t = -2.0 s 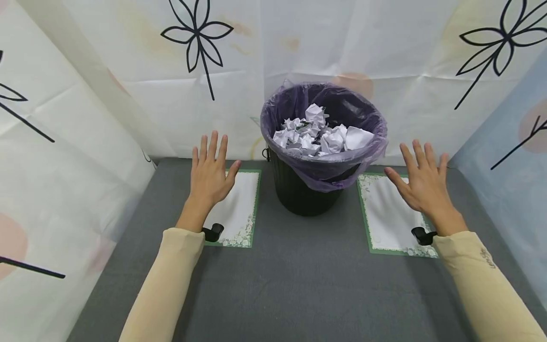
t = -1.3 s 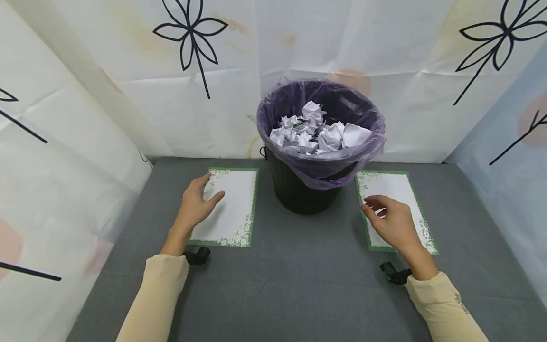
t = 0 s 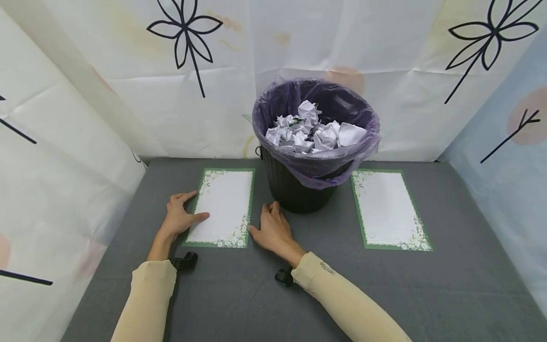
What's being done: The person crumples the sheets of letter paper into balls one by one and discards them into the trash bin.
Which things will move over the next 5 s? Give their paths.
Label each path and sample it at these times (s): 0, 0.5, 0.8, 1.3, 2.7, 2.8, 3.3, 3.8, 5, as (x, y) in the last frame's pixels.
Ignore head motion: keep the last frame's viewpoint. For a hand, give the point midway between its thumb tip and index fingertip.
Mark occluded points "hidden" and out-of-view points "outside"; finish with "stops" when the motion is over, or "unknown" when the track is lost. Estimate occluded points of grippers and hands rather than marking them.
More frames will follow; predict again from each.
green-bordered letter paper: (222, 207) (221, 207) (221, 208) (224, 216) (279, 215) (282, 213) (304, 197) (313, 191) (312, 193)
left hand: (199, 203) (192, 199) (191, 202) (191, 212) (218, 205) (220, 204) (232, 203) (250, 198) (282, 196)
right hand: (255, 215) (249, 215) (249, 214) (248, 208) (340, 209) (343, 209) (376, 200) (368, 195) (324, 194)

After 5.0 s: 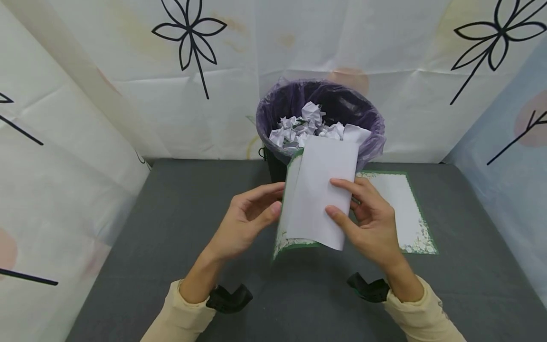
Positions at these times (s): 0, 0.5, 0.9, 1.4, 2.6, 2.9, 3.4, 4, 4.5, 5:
green-bordered letter paper: (316, 195) (310, 199) (308, 200) (309, 200) (314, 203) (314, 201) (303, 196) stops
left hand: (285, 198) (295, 198) (295, 200) (296, 203) (296, 203) (296, 204) (285, 198) (285, 194) stops
right hand: (328, 196) (328, 194) (322, 192) (315, 201) (318, 201) (318, 199) (331, 229) (328, 231) (330, 219) (331, 208)

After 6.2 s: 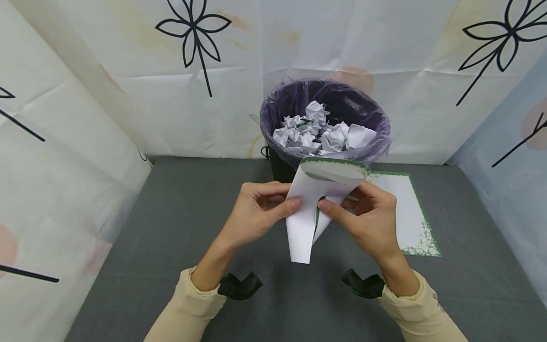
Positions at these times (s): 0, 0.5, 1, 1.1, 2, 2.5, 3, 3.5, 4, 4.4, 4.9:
green-bordered letter paper: (318, 199) (322, 192) (324, 190) (324, 190) (311, 191) (313, 192) (311, 191) (325, 186) (325, 190) (326, 190) (318, 195)
left hand: (300, 199) (298, 213) (306, 203) (307, 202) (305, 195) (307, 196) (305, 194) (310, 197) (314, 209) (314, 212) (310, 209)
right hand: (326, 194) (329, 188) (328, 185) (327, 186) (317, 186) (319, 187) (318, 189) (326, 182) (324, 188) (344, 174) (333, 195)

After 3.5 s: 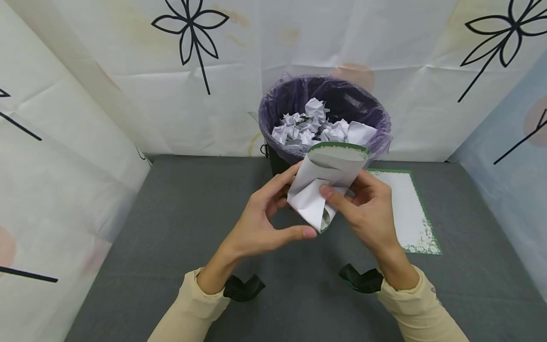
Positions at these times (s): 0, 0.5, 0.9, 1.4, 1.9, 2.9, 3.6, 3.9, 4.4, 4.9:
green-bordered letter paper: (325, 184) (325, 189) (325, 189) (317, 194) (313, 199) (312, 193) (309, 194) (310, 192) (313, 190) (314, 189)
left hand: (310, 196) (314, 208) (313, 211) (309, 208) (306, 210) (306, 196) (304, 191) (305, 190) (307, 188) (311, 191)
right hand: (325, 180) (324, 186) (344, 173) (333, 194) (321, 214) (322, 209) (321, 190) (321, 191) (322, 191) (323, 188)

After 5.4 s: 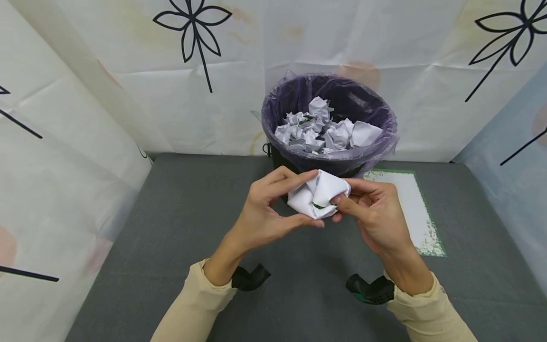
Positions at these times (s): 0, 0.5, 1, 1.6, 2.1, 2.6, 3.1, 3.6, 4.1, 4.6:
green-bordered letter paper: (319, 194) (320, 190) (318, 186) (320, 184) (317, 187) (321, 186) (316, 189) (317, 198) (324, 206) (331, 199)
left hand: (316, 201) (318, 191) (315, 187) (315, 182) (311, 183) (316, 181) (310, 177) (311, 183) (317, 190) (323, 189)
right hand: (329, 191) (329, 190) (326, 190) (329, 188) (325, 194) (335, 192) (326, 204) (333, 215) (331, 218) (342, 205)

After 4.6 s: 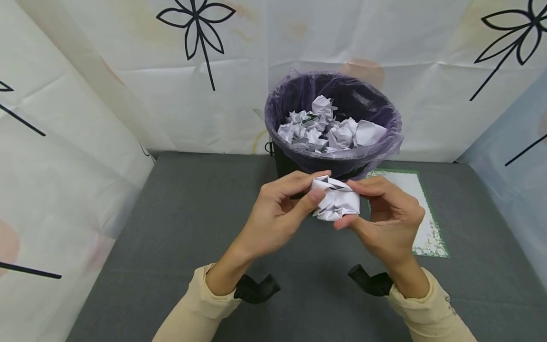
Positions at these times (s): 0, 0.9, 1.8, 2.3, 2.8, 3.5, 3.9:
green-bordered letter paper: (335, 199) (335, 202) (332, 202) (331, 198) (336, 196) (332, 181) (332, 165)
left hand: (327, 188) (327, 202) (326, 209) (327, 205) (329, 203) (326, 181) (327, 168)
right hand: (346, 204) (343, 208) (337, 209) (335, 196) (337, 196) (338, 183) (343, 169)

